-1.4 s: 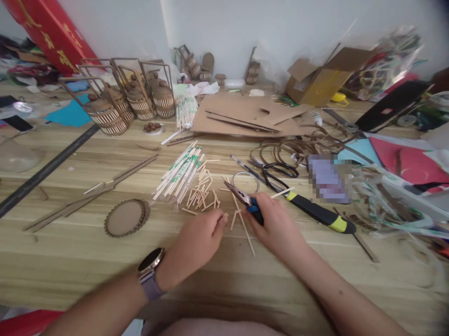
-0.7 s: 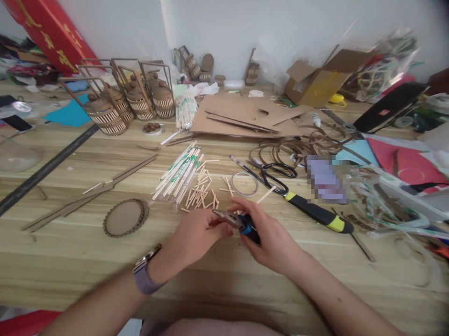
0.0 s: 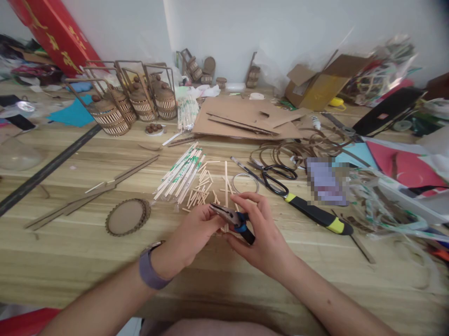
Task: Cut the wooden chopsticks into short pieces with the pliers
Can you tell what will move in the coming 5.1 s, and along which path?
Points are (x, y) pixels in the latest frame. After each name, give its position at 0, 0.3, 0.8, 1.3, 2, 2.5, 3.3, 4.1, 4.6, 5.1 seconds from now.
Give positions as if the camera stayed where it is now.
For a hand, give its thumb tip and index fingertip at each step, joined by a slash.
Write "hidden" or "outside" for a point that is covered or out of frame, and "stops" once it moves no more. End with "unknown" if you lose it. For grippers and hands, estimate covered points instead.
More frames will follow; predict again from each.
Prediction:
blue-handled pliers: (239, 224) (239, 225) (276, 240) (261, 241) (258, 242) (257, 241) (258, 240) (265, 221) (248, 210) (256, 209)
wooden chopstick: (227, 194) (227, 195) (233, 200) (244, 218) (246, 219) (248, 219) (245, 218) (230, 184) (255, 206) (252, 207)
short wooden chopstick piece: hidden hidden (227, 223) (232, 239) (234, 241) (234, 243) (231, 237) (216, 211) (223, 217) (229, 222)
left hand: (234, 218)/(234, 224) (237, 217)/(236, 227) (235, 221)/(236, 233) (249, 237)/(244, 257) (249, 240)/(242, 263) (248, 242)/(247, 261) (245, 232)/(242, 247) (223, 205)/(224, 220) (222, 221)/(224, 226) (231, 221)/(226, 236)
right hand: (231, 231)/(228, 199) (232, 233)/(231, 200) (271, 256)/(260, 251) (263, 265)/(240, 258) (264, 268)/(245, 264) (262, 263)/(252, 260) (258, 263)/(244, 251) (253, 229)/(258, 235) (241, 212)/(244, 210) (243, 213)/(248, 219)

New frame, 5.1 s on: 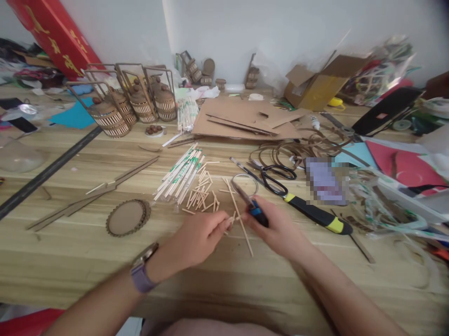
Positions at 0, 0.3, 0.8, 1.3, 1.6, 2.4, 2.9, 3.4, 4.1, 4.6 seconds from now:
blue-handled pliers: (255, 209) (251, 220) (244, 225) (242, 225) (235, 223) (275, 240) (264, 246) (259, 244) stops
wooden chopstick: (251, 207) (240, 221) (234, 228) (233, 227) (227, 209) (231, 211) (242, 228) stops
short wooden chopstick piece: (228, 222) (224, 218) hidden hidden hidden (224, 222) (232, 236) stops
left hand: (231, 221)/(225, 236) (234, 214)/(234, 229) (237, 225)/(236, 241) (239, 227)/(237, 239) (234, 214)/(231, 225) (234, 215)/(234, 229) (244, 231)/(248, 247) (245, 232)/(247, 248) (246, 234)/(247, 250) (247, 226)/(245, 246)
right hand: (242, 213)/(247, 219) (242, 225)/(233, 214) (240, 232)/(224, 204) (236, 230)/(222, 206) (224, 234)/(227, 198) (262, 248)/(260, 249) (256, 259)/(253, 258) (252, 259)/(250, 257) (252, 259)/(254, 257) (251, 259)/(245, 249)

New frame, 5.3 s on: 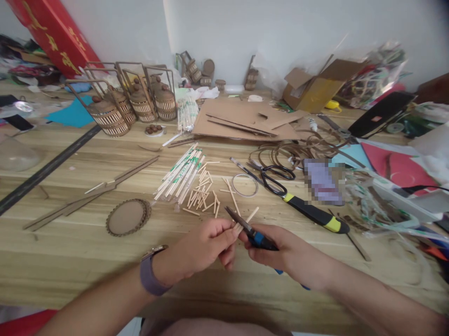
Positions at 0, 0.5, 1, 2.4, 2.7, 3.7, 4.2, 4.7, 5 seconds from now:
blue-handled pliers: (258, 240) (264, 212) (243, 222) (251, 209) (248, 214) (255, 216) (246, 224) (270, 244) (263, 244)
wooden chopstick: (246, 223) (239, 212) hidden (230, 217) hidden hidden hidden hidden hidden
wooden chopstick: (239, 215) (239, 215) (239, 215) (239, 215) (237, 207) (231, 196) (226, 187) (239, 201) (243, 208)
short wooden chopstick piece: (233, 232) (228, 221) hidden (224, 217) (223, 213) (226, 220) (228, 223) (231, 227) (231, 235)
left hand: (247, 225)/(246, 244) (230, 215)/(231, 229) (228, 226)/(227, 236) (235, 213)/(234, 226) (230, 212)/(227, 230) (241, 215)/(241, 227) (240, 215)/(239, 225) (244, 226)/(245, 237) (247, 232)/(248, 245)
right hand: (247, 254)/(249, 249) (255, 211)/(252, 209) (247, 224)/(243, 224) (242, 216)/(242, 200) (248, 219)/(243, 202) (233, 226)/(236, 206) (230, 231)/(234, 216) (262, 261)/(255, 256) (255, 261)/(251, 257)

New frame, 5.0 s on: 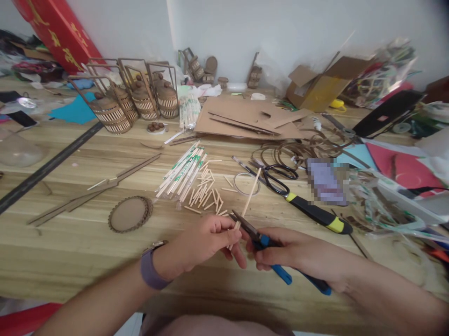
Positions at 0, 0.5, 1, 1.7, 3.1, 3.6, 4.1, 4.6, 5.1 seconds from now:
blue-handled pliers: (265, 244) (260, 242) (261, 243) (258, 238) (271, 209) (252, 210) (250, 210) (265, 210) (253, 218)
wooden chopstick: (246, 207) (252, 213) (253, 215) (253, 210) (249, 185) (271, 206) (275, 206) (267, 205) (253, 213)
short wooden chopstick piece: (233, 233) (237, 241) (237, 242) (236, 235) (225, 212) (227, 215) (229, 218) (232, 220) (229, 218)
left hand: (249, 231)/(249, 244) (253, 239)/(253, 252) (256, 240)/(255, 256) (252, 230)/(247, 244) (227, 211)/(227, 225) (223, 223)/(223, 229) (218, 223)/(220, 229) (231, 218)/(228, 231) (241, 219)/(240, 234)
right hand: (257, 260)/(253, 256) (253, 261)/(248, 259) (255, 264)/(251, 259) (246, 253)/(247, 253) (256, 209)/(256, 204) (244, 213)/(252, 215) (244, 213)/(253, 215) (248, 210)/(256, 215) (243, 221)/(238, 210)

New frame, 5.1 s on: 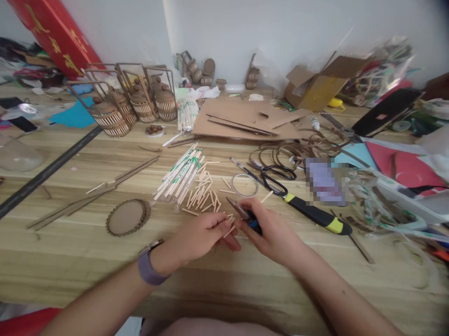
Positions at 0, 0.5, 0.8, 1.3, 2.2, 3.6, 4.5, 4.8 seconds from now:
blue-handled pliers: (250, 219) (287, 199) (258, 209) (274, 195) (240, 223) hidden (256, 238) (256, 239)
wooden chopstick: (249, 215) (230, 180) (276, 227) (250, 197) (229, 199) (245, 216) stops
short wooden chopstick piece: (226, 219) (220, 207) (249, 254) (233, 224) hidden (231, 232) stops
left hand: (238, 220)/(237, 236) (230, 206)/(229, 224) (258, 252)/(248, 271) (243, 221)/(240, 235) (239, 217)/(235, 229) (245, 228)/(246, 243) (245, 225)/(244, 241) (244, 222)/(245, 240)
right hand: (240, 222)/(235, 212) (269, 194)/(267, 203) (253, 199)/(248, 212) (251, 203)/(255, 201) (229, 230)/(232, 214) unknown

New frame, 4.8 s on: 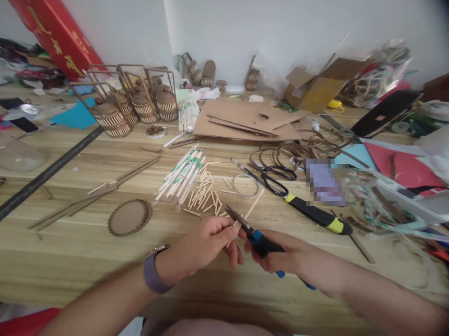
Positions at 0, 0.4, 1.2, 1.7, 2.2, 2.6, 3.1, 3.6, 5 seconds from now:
blue-handled pliers: (257, 239) (257, 233) (242, 215) (262, 199) (245, 217) (245, 222) (247, 218) (233, 223) (259, 238)
wooden chopstick: (248, 215) (247, 189) (251, 211) (255, 208) (235, 222) (234, 225) (234, 224) (232, 209) (241, 225)
short wooden chopstick piece: (233, 231) (228, 217) (228, 216) (228, 215) (227, 219) (228, 220) (225, 223) hidden (231, 230)
left hand: (245, 222)/(246, 240) (238, 213)/(236, 229) (223, 225)/(224, 228) (233, 215)/(229, 233) (241, 214)/(236, 229) (242, 221)/(239, 237) (240, 220)/(237, 233) (239, 224)/(241, 226) (245, 227)/(249, 241)
right hand: (265, 267)/(253, 258) (259, 257)/(249, 248) (243, 220)/(241, 216) (248, 209)/(251, 212) (239, 222)/(234, 195) (237, 226)/(231, 193) (235, 222)/(231, 199) (230, 231)/(227, 200) (253, 251)/(250, 254)

